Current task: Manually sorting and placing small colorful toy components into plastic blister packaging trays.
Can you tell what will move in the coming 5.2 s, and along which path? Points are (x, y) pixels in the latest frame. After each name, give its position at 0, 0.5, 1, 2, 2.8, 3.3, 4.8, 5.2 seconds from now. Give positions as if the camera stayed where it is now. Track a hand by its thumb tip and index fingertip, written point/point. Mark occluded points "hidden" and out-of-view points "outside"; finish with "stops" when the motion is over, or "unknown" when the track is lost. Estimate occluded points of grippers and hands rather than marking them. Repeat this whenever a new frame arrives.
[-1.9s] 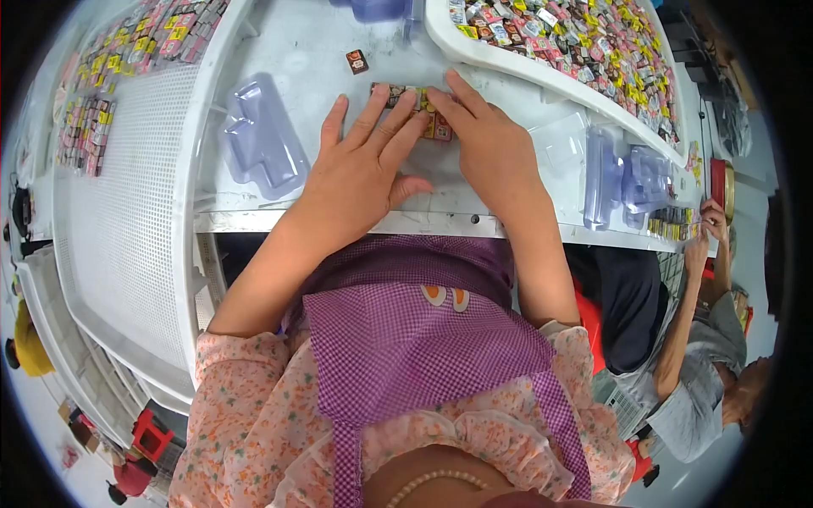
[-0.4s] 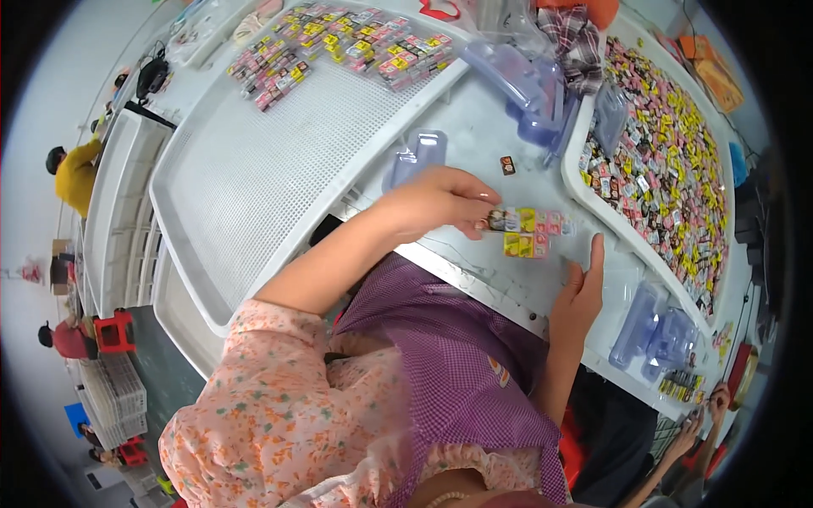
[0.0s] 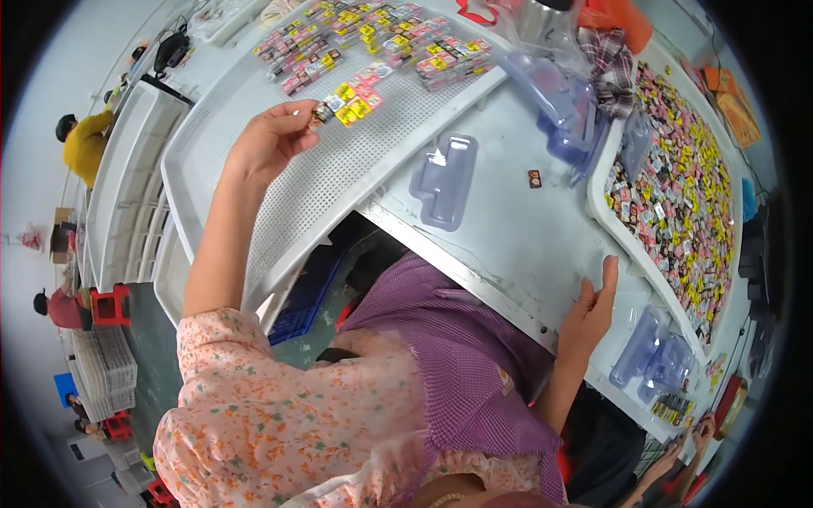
filled blister pack of colorful erasers: (352, 100) (315, 138) (336, 144) (334, 140) (308, 71) (313, 66) stops
left hand: (303, 110)/(313, 108) (282, 111)/(291, 113) (364, 102)/(374, 97) (312, 142)/(302, 128) (286, 74)/(286, 75) (287, 58)/(280, 56) (374, 142)/(399, 102) (458, 320)/(492, 287)
right hand: (588, 284)/(611, 258) (590, 284)/(617, 260) (588, 284)/(616, 261) (586, 281)/(614, 256) (586, 283)/(610, 260) (586, 287)/(609, 263) (543, 293)/(555, 278) (585, 313)/(604, 307)

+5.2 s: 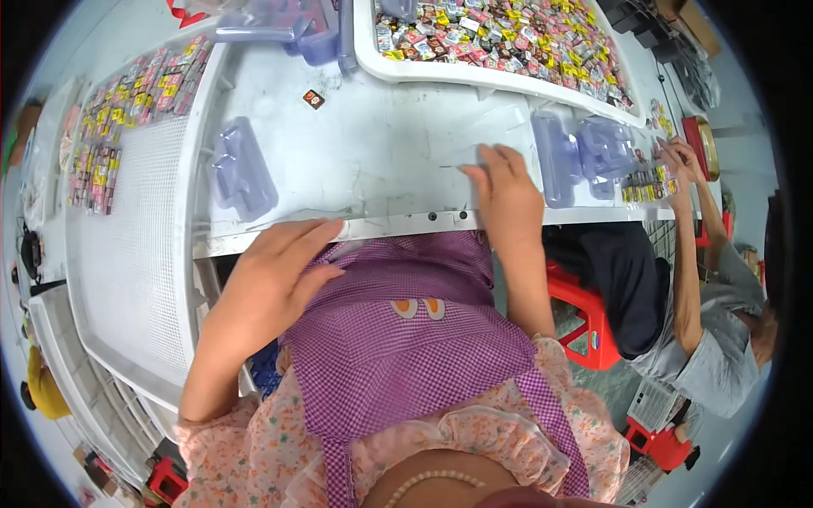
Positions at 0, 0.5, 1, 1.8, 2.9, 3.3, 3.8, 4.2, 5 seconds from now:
small brown eraser: (313, 98) (313, 98) (313, 98) (327, 109) (367, 138) (367, 130) (359, 115) (337, 90) (336, 127)
clear plastic blister tray: (489, 142) (443, 142) (388, 163) (407, 166) stops
handful of colorful erasers: hidden hidden hidden hidden hidden outside outside (515, 18) (501, 143)
left hand: (334, 278)/(336, 226) (377, 152)/(384, 118) (354, 150)/(372, 133) (327, 120)/(325, 99) (363, 162)/(362, 126) (364, 152)/(360, 117) (364, 135)/(357, 105) (342, 105)/(335, 84) (402, 183)/(394, 168)
right hand: (472, 167)/(487, 148) (492, 97)/(469, 97) (390, 120)/(382, 113) (414, 54)/(433, 27) outside outside outside outside (529, 107)/(507, 98)

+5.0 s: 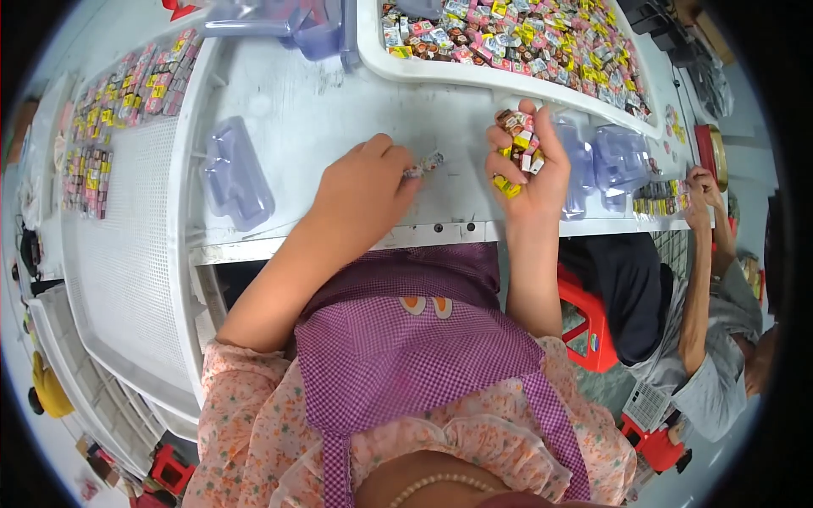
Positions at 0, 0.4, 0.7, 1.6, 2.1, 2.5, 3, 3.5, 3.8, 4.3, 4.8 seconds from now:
small brown eraser: (339, 127) (338, 148) (338, 167) hidden hidden hidden hidden hidden hidden hidden hidden
handful of colorful erasers: (516, 149) (495, 148) (498, 149) (498, 148) (499, 148) (499, 148) (500, 146) (499, 147) (499, 149) (492, 150) (503, 142)
small white-blue eraser: (413, 171) (379, 165) (363, 156) hidden hidden hidden (368, 167) stops
small white-blue eraser: (433, 161) (433, 161) (433, 161) (410, 155) (395, 151) (378, 143) (378, 134) (382, 144) (382, 148) (383, 154) (384, 161)
left hand: (409, 186)/(401, 170) (389, 173)/(387, 154) (365, 167)/(361, 149) (411, 181)/(434, 152) (395, 166)/(392, 151) (371, 127)/(387, 120) (354, 121)/(378, 116) (380, 167)/(385, 151) (360, 184)/(386, 163) (343, 195)/(380, 167) (326, 144)/(336, 129)
right hand: (548, 111)/(525, 100) (517, 110)/(495, 102) (524, 112)/(497, 105) (524, 114)/(500, 106) (524, 113)/(498, 104) (524, 112)/(500, 104) (526, 112)/(500, 102) (525, 110)/(498, 103) (525, 113)/(501, 105) (517, 113)/(492, 106) (532, 106)/(505, 95)

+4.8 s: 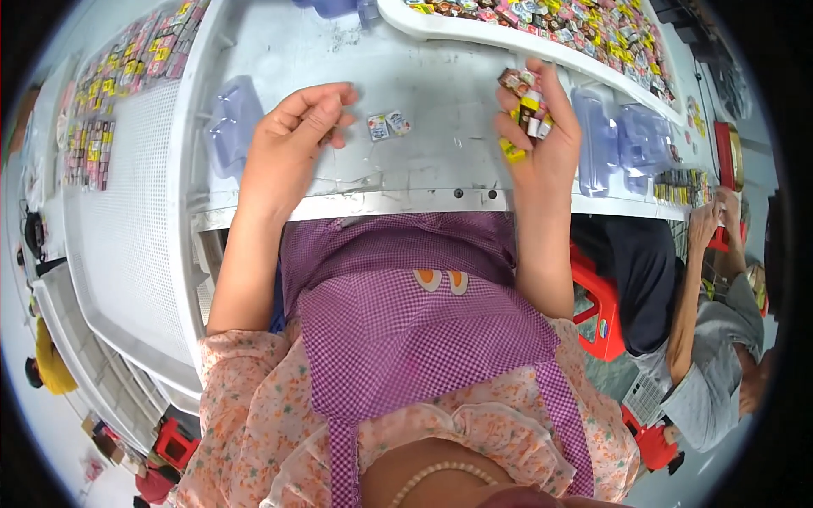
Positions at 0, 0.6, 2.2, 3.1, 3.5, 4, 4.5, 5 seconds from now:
handful of colorful erasers: (525, 110) (504, 106) (498, 121) (498, 109) (470, 135) hidden hidden hidden
left hand: (336, 104)/(347, 89) (397, 144)/(399, 126) (400, 142)/(408, 129) (420, 168)/(426, 144) (414, 162)/(411, 146) (407, 122)/(402, 119) (398, 135)/(403, 116) (400, 146)/(398, 125)
right hand: (556, 76)/(529, 62) (527, 66)/(505, 61) (501, 75)/(472, 67) (468, 114)/(466, 80) (464, 145)/(462, 124) (457, 114)/(466, 109) (443, 128)/(439, 112) (433, 130)/(443, 120)

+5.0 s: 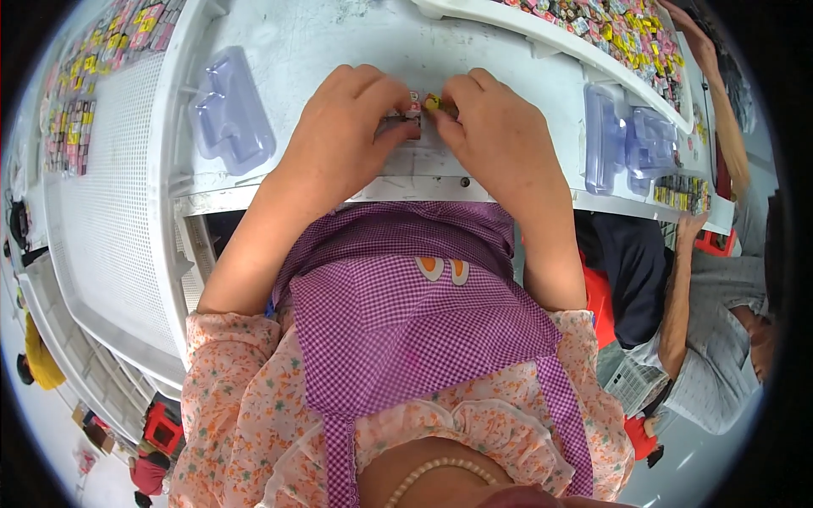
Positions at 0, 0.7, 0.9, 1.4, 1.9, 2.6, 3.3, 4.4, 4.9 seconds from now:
left hand: (406, 128)/(407, 105) (400, 164)/(408, 146) (400, 166)/(412, 145) (392, 165)/(407, 154) (390, 161)/(408, 145) (391, 124)/(410, 104) (389, 127)/(409, 103) (393, 132)/(412, 121) (394, 135)/(414, 122)
right hand: (443, 113)/(454, 103) (421, 110)/(412, 99) (419, 110)/(412, 101) (424, 127)/(420, 118) (431, 122)/(413, 103) (423, 146)/(425, 122) (436, 147)/(437, 120) (458, 143)/(464, 116) (439, 132)/(441, 104)

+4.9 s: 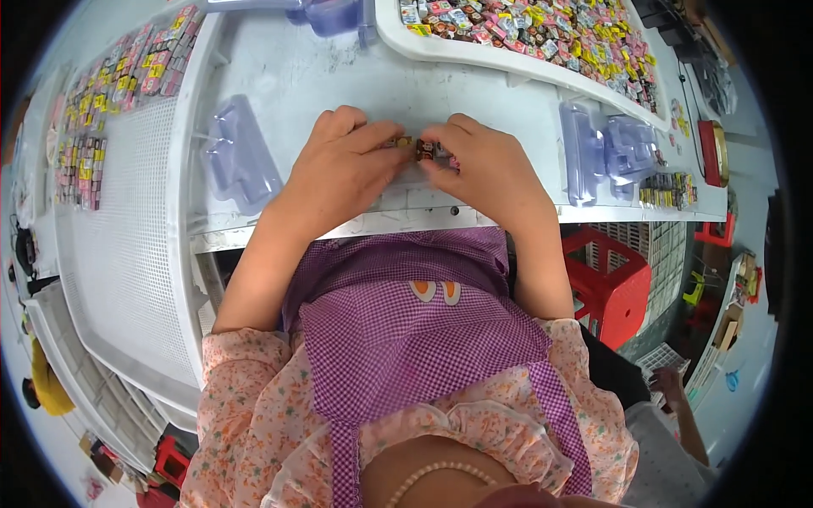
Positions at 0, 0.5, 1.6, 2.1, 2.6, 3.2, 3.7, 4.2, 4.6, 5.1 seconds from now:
clear plastic blister tray: (409, 155) (414, 153) (415, 157) (410, 154) (422, 155) (419, 152) (410, 151) (396, 149) (392, 148) (386, 150)
handful of colorful erasers: (447, 160) (489, 164) hidden hidden hidden hidden hidden (519, 131) (513, 140) (513, 136)
left hand: (388, 170)/(405, 156) (400, 176)/(413, 155) (404, 186)/(420, 163) (404, 186)/(421, 163) (402, 180)/(417, 158) (408, 185)/(420, 157) (403, 184)/(417, 152) (392, 173)/(403, 139) (386, 164)/(398, 131) (341, 124)/(345, 90)
right hand: (428, 165)/(428, 138) (459, 156)/(459, 135) (440, 161)/(450, 150) (453, 155)/(453, 149) (441, 146)/(454, 143) (445, 155)/(440, 139) (444, 148)/(444, 133) (545, 103)/(528, 85) (540, 103)/(512, 84) (549, 102)/(511, 88)

